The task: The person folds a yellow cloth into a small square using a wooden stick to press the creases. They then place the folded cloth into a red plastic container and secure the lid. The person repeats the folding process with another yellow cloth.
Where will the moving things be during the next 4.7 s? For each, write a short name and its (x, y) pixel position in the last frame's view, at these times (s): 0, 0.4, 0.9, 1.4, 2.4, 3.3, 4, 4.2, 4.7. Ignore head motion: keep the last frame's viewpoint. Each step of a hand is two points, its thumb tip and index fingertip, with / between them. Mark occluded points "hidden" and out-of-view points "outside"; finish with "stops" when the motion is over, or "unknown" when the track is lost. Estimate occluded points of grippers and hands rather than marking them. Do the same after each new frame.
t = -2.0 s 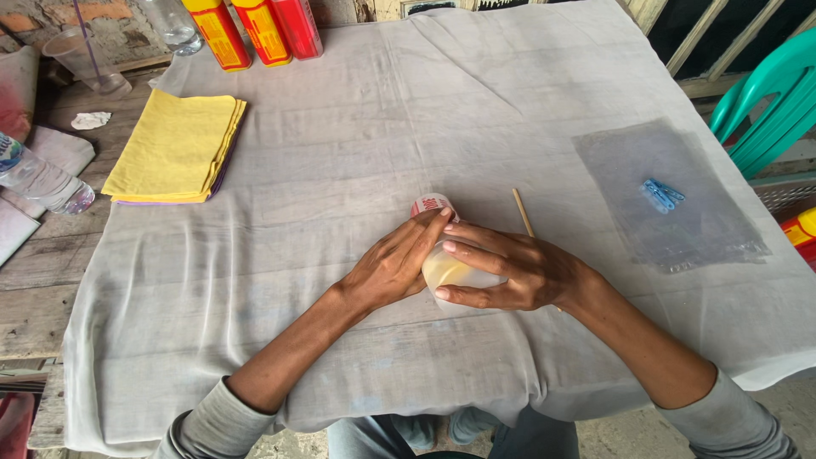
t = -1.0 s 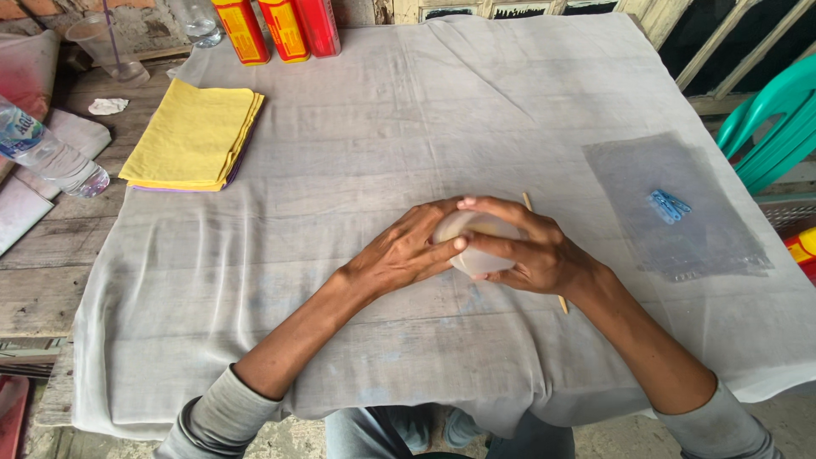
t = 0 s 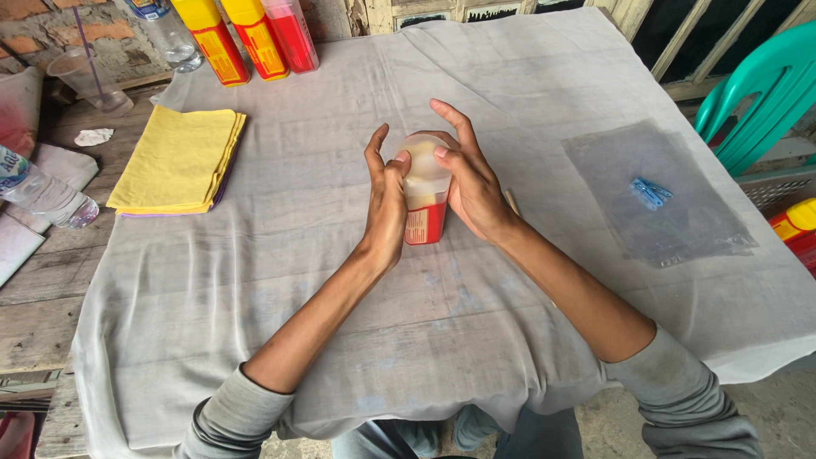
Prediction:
red plastic container with clear lid: (426, 191) (401, 186) (347, 40) (329, 15) (321, 23) stops
yellow cloth: (179, 161) (179, 161) (179, 161) (179, 161) (179, 161) (170, 167) (212, 149) (278, 230) (422, 282)
left hand: (407, 147)/(386, 115) (362, 138)/(357, 127) (377, 223)/(358, 192) (380, 229)/(357, 191) (306, 184)/(294, 181) (124, 199)/(82, 180) (101, 111)/(115, 90) (233, 118)/(261, 94) (444, 185)/(457, 172)
right hand: (441, 153)/(436, 107) (402, 207)/(417, 135) (343, 59)/(355, 32) (324, 25)/(332, 6) (312, 75)/(319, 75) (158, 108)/(141, 107) (253, 121)/(233, 99) (336, 266)/(300, 224) (485, 318)/(470, 304)

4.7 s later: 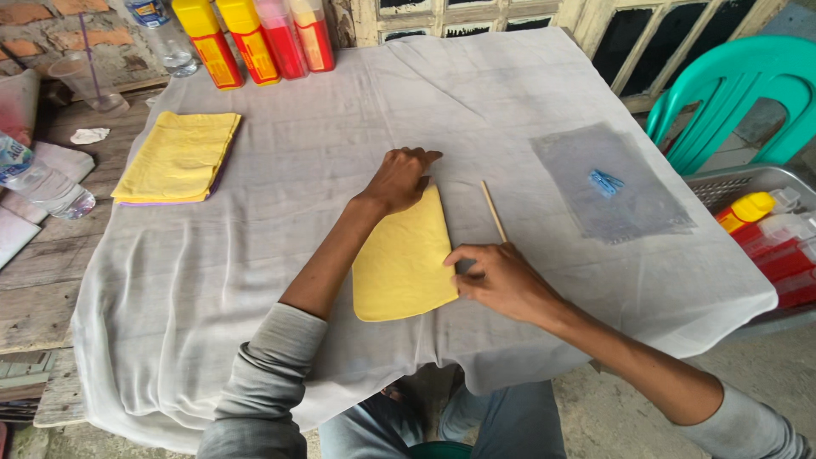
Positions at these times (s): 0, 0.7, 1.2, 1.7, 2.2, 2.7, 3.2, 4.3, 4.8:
yellow cloth: (403, 259) (404, 259) (406, 261) (406, 261) (405, 260) (408, 242) (443, 251) stops
wooden stick: (500, 226) (500, 226) (500, 226) (500, 226) (500, 226) (500, 226) (500, 226) (594, 173) (482, 294)
left hand: (423, 175)/(436, 163) (381, 297)/(358, 309) (367, 304)/(369, 286) (374, 302)/(363, 288) (375, 299)/(350, 281) (441, 268)/(439, 263) (550, 253)/(549, 257) (560, 346)/(572, 326) (497, 376)/(519, 350)
right hand: (458, 284)/(446, 272) (390, 206)/(399, 207) (348, 220)/(364, 200) (350, 235)/(363, 230) (357, 225)/(364, 227) (431, 185)/(430, 190) (533, 240)/(507, 199) (602, 194)/(621, 162) (526, 300)/(504, 288)

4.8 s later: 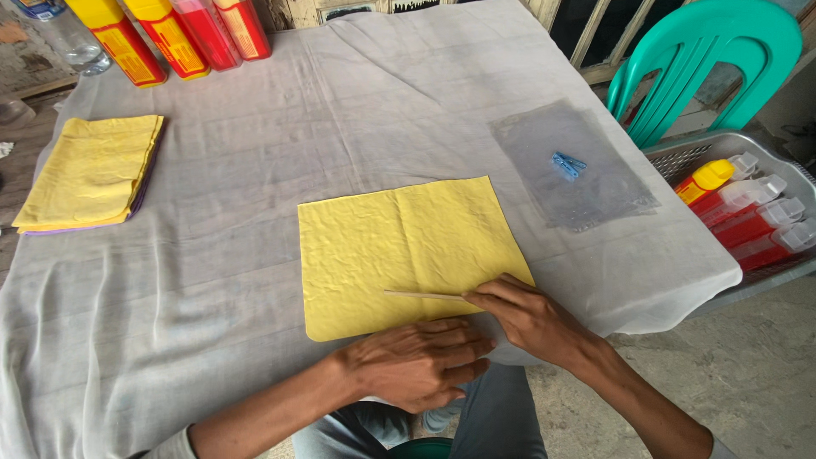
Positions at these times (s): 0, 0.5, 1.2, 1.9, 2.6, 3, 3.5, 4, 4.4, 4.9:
wooden stick: (446, 298) (450, 265) (485, 218) (436, 243) (430, 225) (387, 244) (411, 188) (404, 215) (409, 205) (412, 207)
left hand: (463, 395)/(485, 364) (445, 389)/(492, 344) (443, 393)/(487, 345) (433, 365)/(488, 347) (435, 365)/(487, 350) (437, 366)/(487, 350) (436, 366)/(488, 349) (436, 372)/(491, 349) (439, 371)/(491, 348) (443, 368)/(491, 348)
right hand: (490, 305)/(466, 296) (504, 281)/(479, 273) (533, 240)/(508, 223) (489, 262)/(463, 248) (483, 237)/(463, 230) (441, 241)/(421, 245) (456, 197)/(445, 196) (451, 215)/(437, 212) (455, 213)/(444, 212) (457, 208)/(446, 209)

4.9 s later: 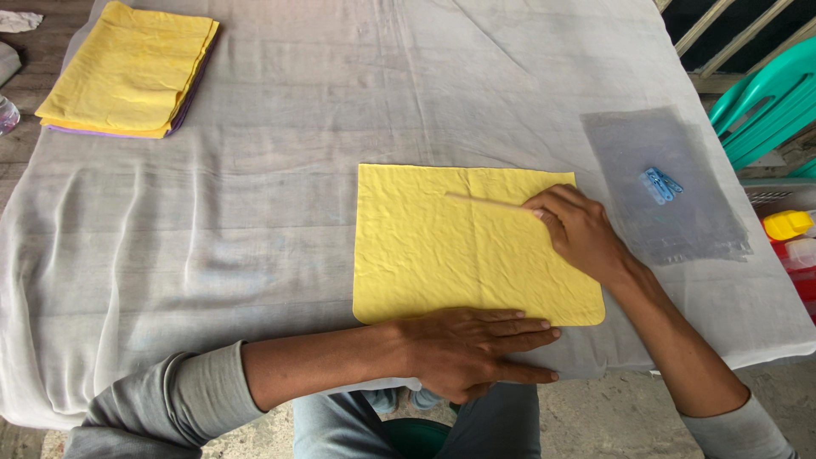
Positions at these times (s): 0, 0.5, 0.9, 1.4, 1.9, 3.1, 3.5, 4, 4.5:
wooden stick: (504, 204) (463, 249) (428, 251) (443, 179) (418, 236) (453, 167) (415, 263) (454, 174) (425, 219)
right hand: (539, 210)/(525, 209) (518, 235)/(495, 240) (469, 231)/(451, 243) (476, 184)/(465, 187) (463, 218)/(444, 226) (489, 172)/(476, 173) (456, 242)/(439, 250) (489, 180)/(474, 179) (463, 216)/(450, 215)

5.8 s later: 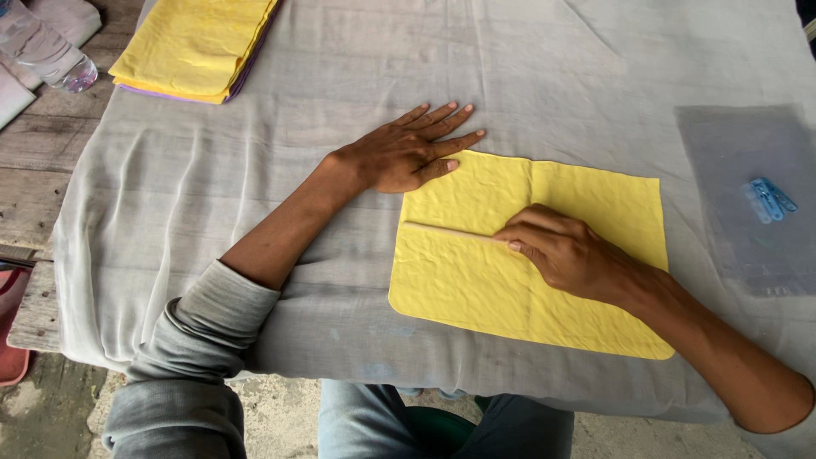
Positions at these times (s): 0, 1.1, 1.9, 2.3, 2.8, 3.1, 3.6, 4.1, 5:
wooden stick: (468, 235) (507, 290) (528, 288) (560, 302) (683, 293) (544, 292) (647, 223) (514, 263) (575, 207)
left hand: (457, 166)/(484, 140) (456, 167)/(484, 134) (500, 168)/(510, 102) (518, 252)/(510, 182) (522, 265)/(521, 189) (509, 373)/(570, 349) (499, 377)/(554, 352) (497, 378)/(559, 349) (499, 374)/(561, 347)
right hand: (511, 241)/(501, 245) (552, 273)/(535, 277) (562, 336)/(553, 313) (586, 348)/(580, 322) (697, 340)/(692, 318) (592, 323)/(576, 301) (683, 247)/(666, 236) (571, 251)/(541, 254) (624, 210)/(601, 202)

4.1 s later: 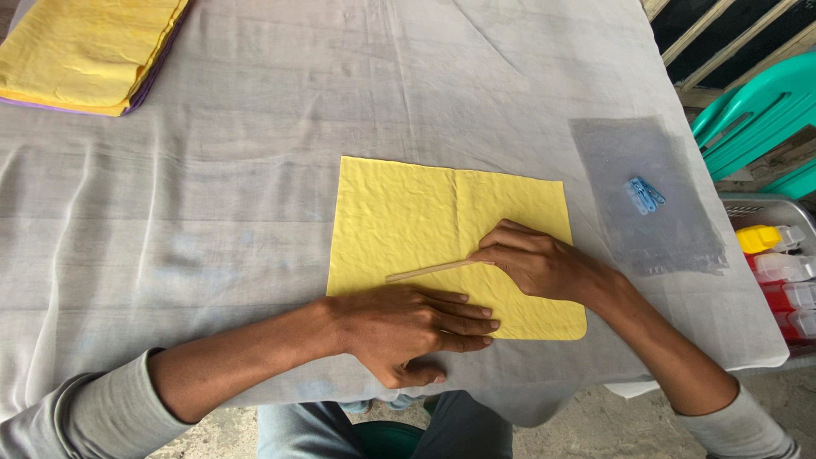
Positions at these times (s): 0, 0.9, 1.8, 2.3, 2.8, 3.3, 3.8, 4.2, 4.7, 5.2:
wooden stick: (446, 266) (496, 210) (491, 222) (511, 213) (535, 189) (515, 214) (566, 176) (495, 264) (478, 286) (494, 279)
right hand: (495, 251)/(469, 255) (536, 210)/(517, 205) (533, 223)/(516, 218) (547, 222)/(530, 217) (573, 211)/(557, 204) (553, 225)/(537, 217) (595, 200)/(583, 194) (534, 300)/(523, 284) (509, 320)/(504, 302) (525, 321)/(513, 313)

